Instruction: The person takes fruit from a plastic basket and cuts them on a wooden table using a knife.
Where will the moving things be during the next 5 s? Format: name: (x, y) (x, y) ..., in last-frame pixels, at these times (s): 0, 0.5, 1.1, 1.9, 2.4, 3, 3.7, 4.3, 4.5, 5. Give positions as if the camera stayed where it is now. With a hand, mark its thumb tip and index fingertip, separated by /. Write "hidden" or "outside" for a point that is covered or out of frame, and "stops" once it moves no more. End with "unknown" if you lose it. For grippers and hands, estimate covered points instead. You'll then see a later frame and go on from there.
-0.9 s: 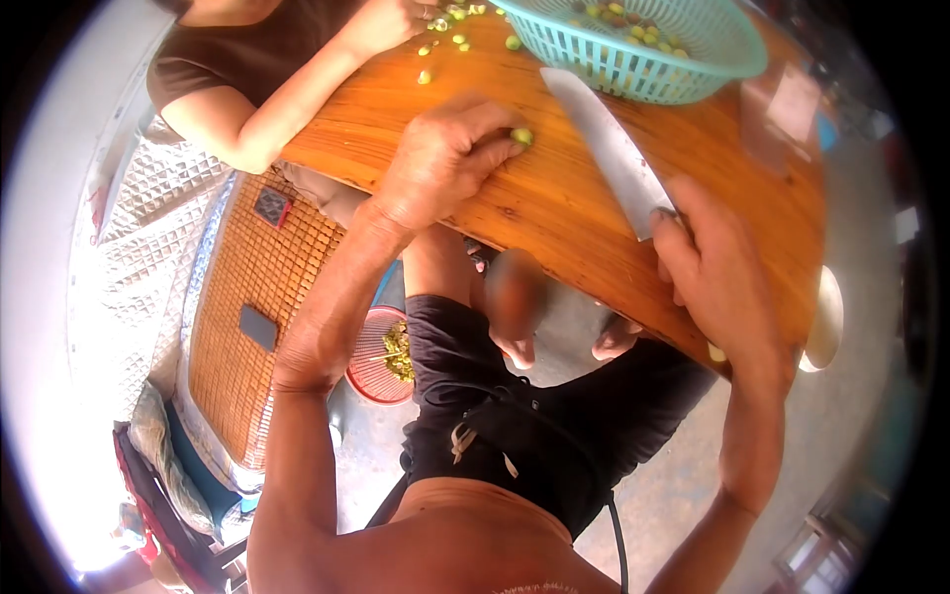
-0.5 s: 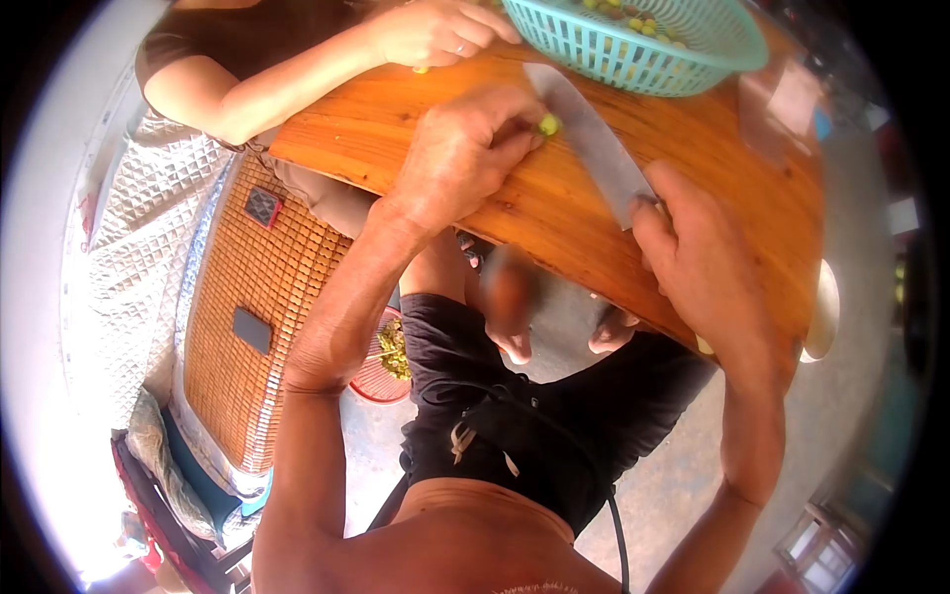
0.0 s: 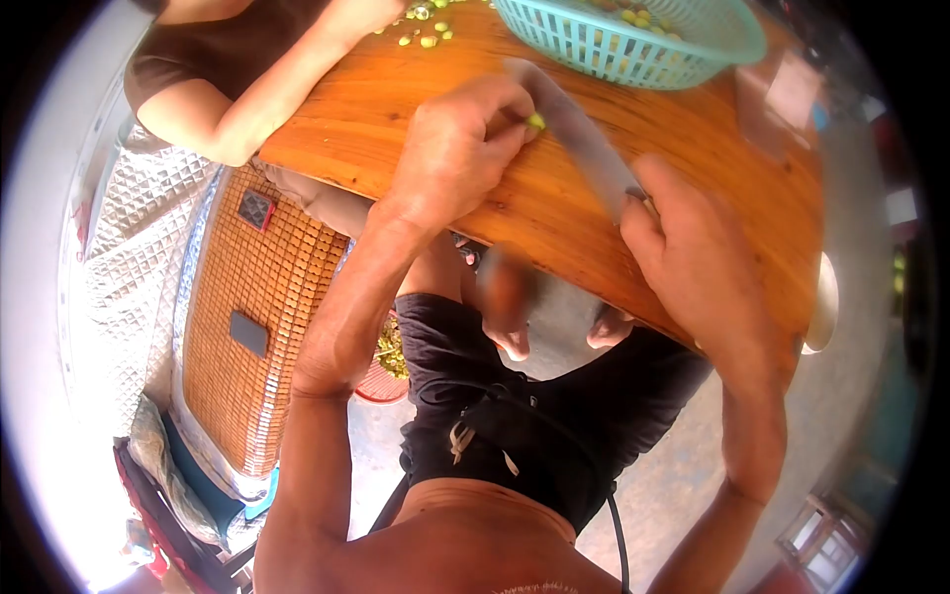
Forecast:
steel kitchen knife: (600, 162) (573, 143) (563, 134) (634, 168) (634, 164) (634, 166) (611, 173) (580, 162) (572, 160) (558, 146)
small green fruit: (536, 122) (537, 124) (537, 125) (484, 30) hidden hidden hidden hidden hidden hidden
small green fruit: hidden hidden hidden hidden hidden (481, 120) (521, 126) stops
left hand: (528, 127)/(522, 113) (533, 129)/(526, 113) (533, 127)/(527, 115) (492, 28)/(475, 22) (544, 104)/(531, 81) (481, 137)/(486, 103) (514, 137)/(515, 118) (506, 136)/(507, 120) stops
right hand: (638, 201)/(652, 201) (607, 178)/(620, 175) (589, 162)/(604, 160) (674, 215)/(675, 218) (667, 213)/(663, 209) (671, 211)/(665, 218) (650, 208)/(656, 214) (613, 191)/(630, 187) (611, 189)/(626, 186) (591, 179)/(608, 178)

